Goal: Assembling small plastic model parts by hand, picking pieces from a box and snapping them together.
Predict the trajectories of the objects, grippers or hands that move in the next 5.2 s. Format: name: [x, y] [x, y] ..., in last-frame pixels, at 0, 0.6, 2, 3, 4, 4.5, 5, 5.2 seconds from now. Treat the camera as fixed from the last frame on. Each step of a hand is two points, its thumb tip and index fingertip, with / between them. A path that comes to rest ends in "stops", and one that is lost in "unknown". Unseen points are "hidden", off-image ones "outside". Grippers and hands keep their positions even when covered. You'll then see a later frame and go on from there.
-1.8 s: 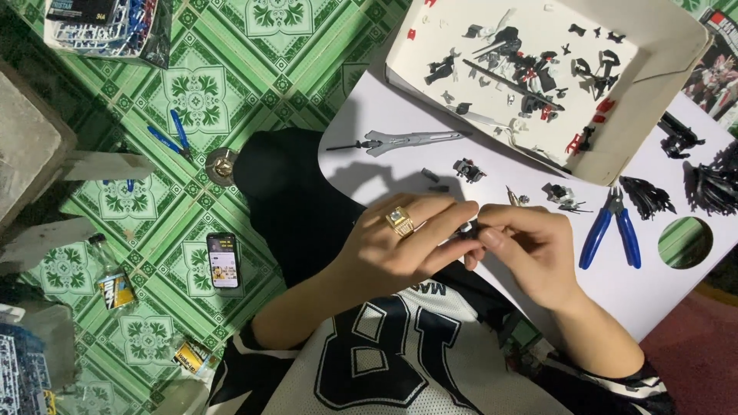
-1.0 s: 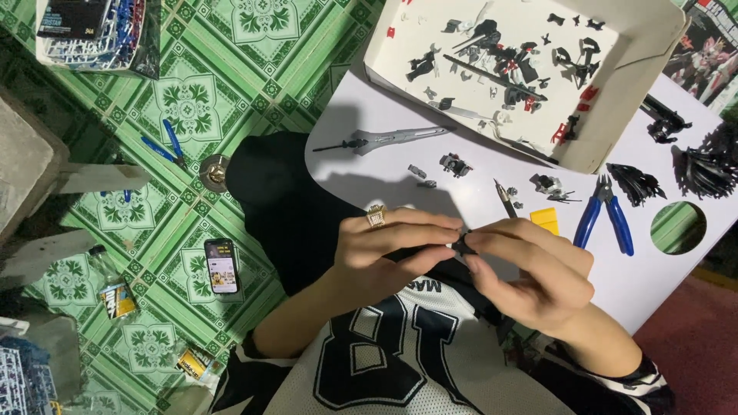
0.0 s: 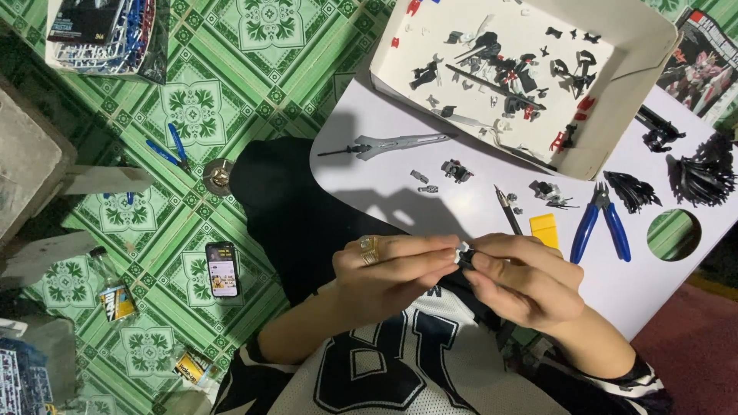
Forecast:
small black and white model assembly: [465, 256] [473, 251] [464, 255] [470, 265] [491, 215] [496, 262] [492, 328] [473, 331]
small translucent white glue tube: hidden hidden hidden hidden [611, 334] [630, 329] outside [670, 346]
left hand: [448, 270]/[455, 259] [451, 268]/[456, 248] [448, 267]/[448, 262] [475, 279]/[476, 249] [488, 225]/[505, 205] [499, 268]/[511, 251] [488, 331]/[507, 313] [471, 342]/[487, 311]
right hand: [479, 269]/[476, 258] [488, 261]/[471, 248] [468, 259]/[464, 255] [492, 264]/[480, 260] [587, 333]/[598, 337] [616, 323]/[628, 319] [730, 359]/outside [661, 341]/[670, 319]

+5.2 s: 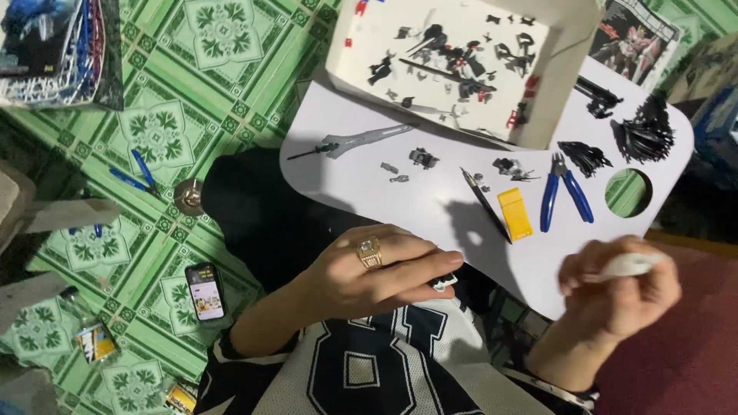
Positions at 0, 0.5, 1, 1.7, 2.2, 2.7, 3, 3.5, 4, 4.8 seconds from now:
small black and white model assembly: [444, 280] [408, 253] [405, 222] [397, 209] [397, 216] [409, 244] [404, 240] [402, 213] [398, 208] [396, 211]
small translucent white glue tube: [625, 266] [452, 239] [459, 209] [457, 186] [451, 185] stops
left hand: [445, 293]/[453, 257] [413, 259]/[407, 237] [386, 232]/[405, 213] [399, 221]/[401, 199] [401, 228]/[403, 206] [405, 250]/[414, 229] [396, 247]/[409, 221] [398, 216]/[403, 204] [398, 211]/[397, 200] [397, 206]/[391, 203]
right hand: [623, 271]/[627, 247] [439, 253]/[448, 236] [444, 219]/[440, 197] [445, 189]/[455, 179] [461, 201]/[478, 181] [419, 250]/[418, 240] [414, 248]/[415, 232] [406, 224]/[407, 210] [402, 218]/[405, 203] [394, 216]/[403, 210]

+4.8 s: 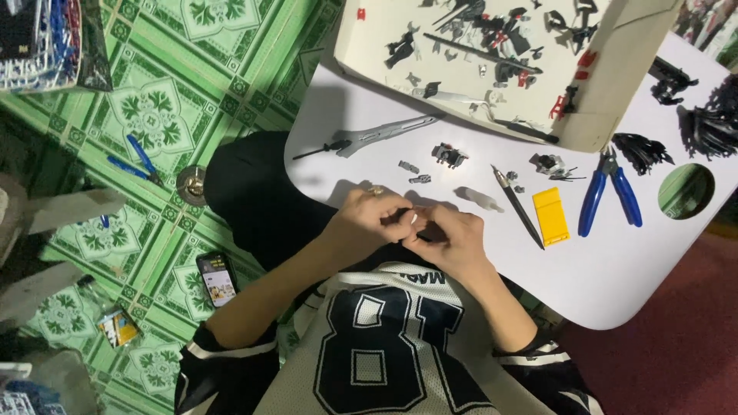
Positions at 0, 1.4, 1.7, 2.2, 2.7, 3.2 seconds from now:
small black and white model assembly: [412, 219] [412, 224] [412, 225] [416, 236] [418, 284] [408, 301]
left hand: [413, 216]/[407, 213] [413, 221]/[411, 219] [412, 220]/[419, 217] [416, 247]/[425, 230] [423, 295]/[427, 269] [416, 316]/[416, 286]
right hand: [410, 223]/[420, 218] [412, 227]/[419, 221] [413, 228]/[419, 221] [423, 243]/[425, 228] [507, 264]/[528, 258] [468, 207]/[481, 193]

